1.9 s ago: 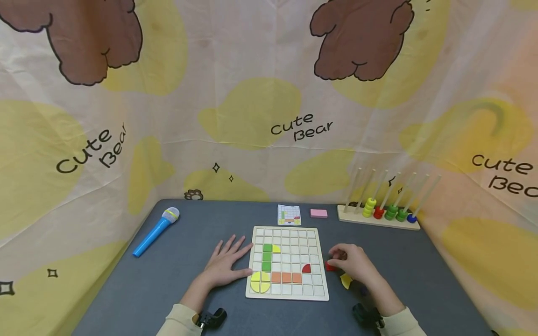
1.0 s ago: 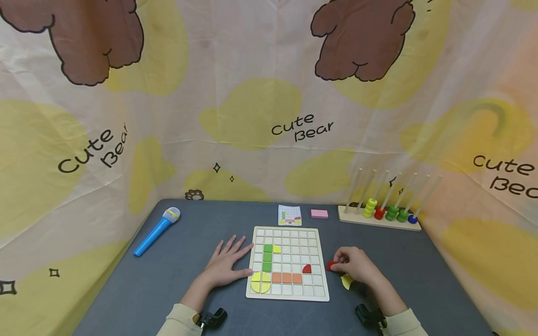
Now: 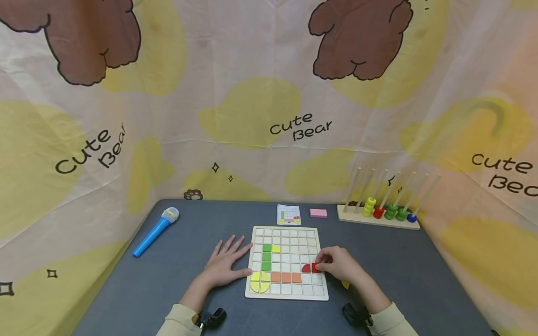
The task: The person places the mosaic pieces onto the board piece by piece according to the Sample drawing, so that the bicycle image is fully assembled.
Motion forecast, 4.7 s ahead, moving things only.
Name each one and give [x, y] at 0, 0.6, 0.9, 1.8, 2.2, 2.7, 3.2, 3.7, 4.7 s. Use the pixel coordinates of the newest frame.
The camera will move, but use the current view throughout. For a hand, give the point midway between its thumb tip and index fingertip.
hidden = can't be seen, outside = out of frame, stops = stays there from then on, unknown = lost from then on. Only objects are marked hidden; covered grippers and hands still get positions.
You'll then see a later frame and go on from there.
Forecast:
yellow quarter-circle mosaic piece: hidden hidden [351, 274] [352, 273] [354, 266] [341, 256] [325, 259] [307, 270] [306, 278]
right hand: [313, 267] [319, 264] [331, 263] [348, 276] [350, 267] [336, 258] [319, 260] [304, 268] [303, 278]

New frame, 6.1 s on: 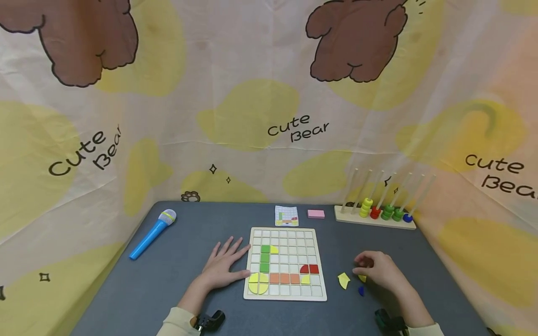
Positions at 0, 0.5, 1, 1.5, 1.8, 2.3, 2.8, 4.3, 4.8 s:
yellow quarter-circle mosaic piece: [362, 278] [361, 273] [359, 266] [346, 264] [337, 259] [319, 270] [316, 278] stops
yellow quarter-circle mosaic piece: [345, 284] [345, 284] [345, 284] [345, 284] [345, 284] [345, 284] hidden [345, 281] [345, 271]
right hand: [352, 269] [355, 275] [353, 270] [342, 264] [333, 262] [316, 271] [312, 279] [340, 281] [339, 275]

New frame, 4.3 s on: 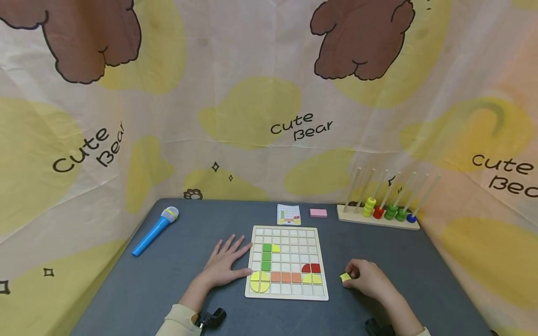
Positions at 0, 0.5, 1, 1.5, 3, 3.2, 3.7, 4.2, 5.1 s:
yellow quarter-circle mosaic piece: [347, 281] [347, 270] [335, 268] [330, 270] [317, 288] stops
right hand: [341, 281] [341, 274] [328, 269] [325, 267] [315, 287] [316, 287] [326, 277] [340, 275] [339, 279]

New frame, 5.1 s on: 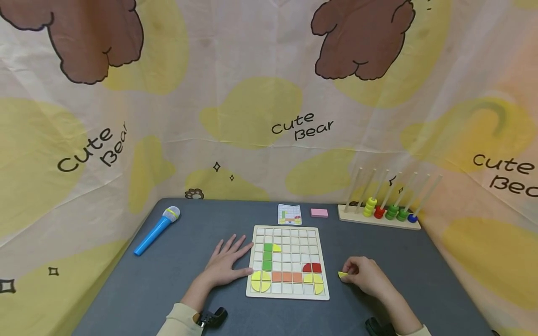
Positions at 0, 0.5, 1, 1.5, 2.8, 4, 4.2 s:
yellow quarter-circle mosaic piece: [342, 274] [330, 273] [317, 280] [309, 284] stops
right hand: [340, 278] [328, 276] [315, 280] [306, 287] [311, 285] [337, 277] [344, 280]

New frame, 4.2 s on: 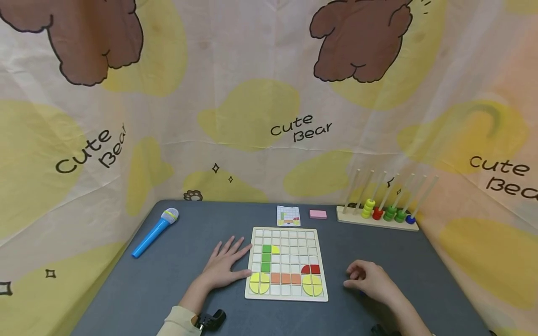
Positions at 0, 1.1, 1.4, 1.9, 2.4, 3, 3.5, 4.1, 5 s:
small blue mosaic piece: hidden [359, 290] [357, 287] [347, 268] [337, 262] [311, 265] [288, 278] [284, 287] [284, 286]
right hand: [343, 281] [358, 294] [357, 292] [342, 272] [331, 264] [310, 266] [287, 280] [283, 289] [285, 289]

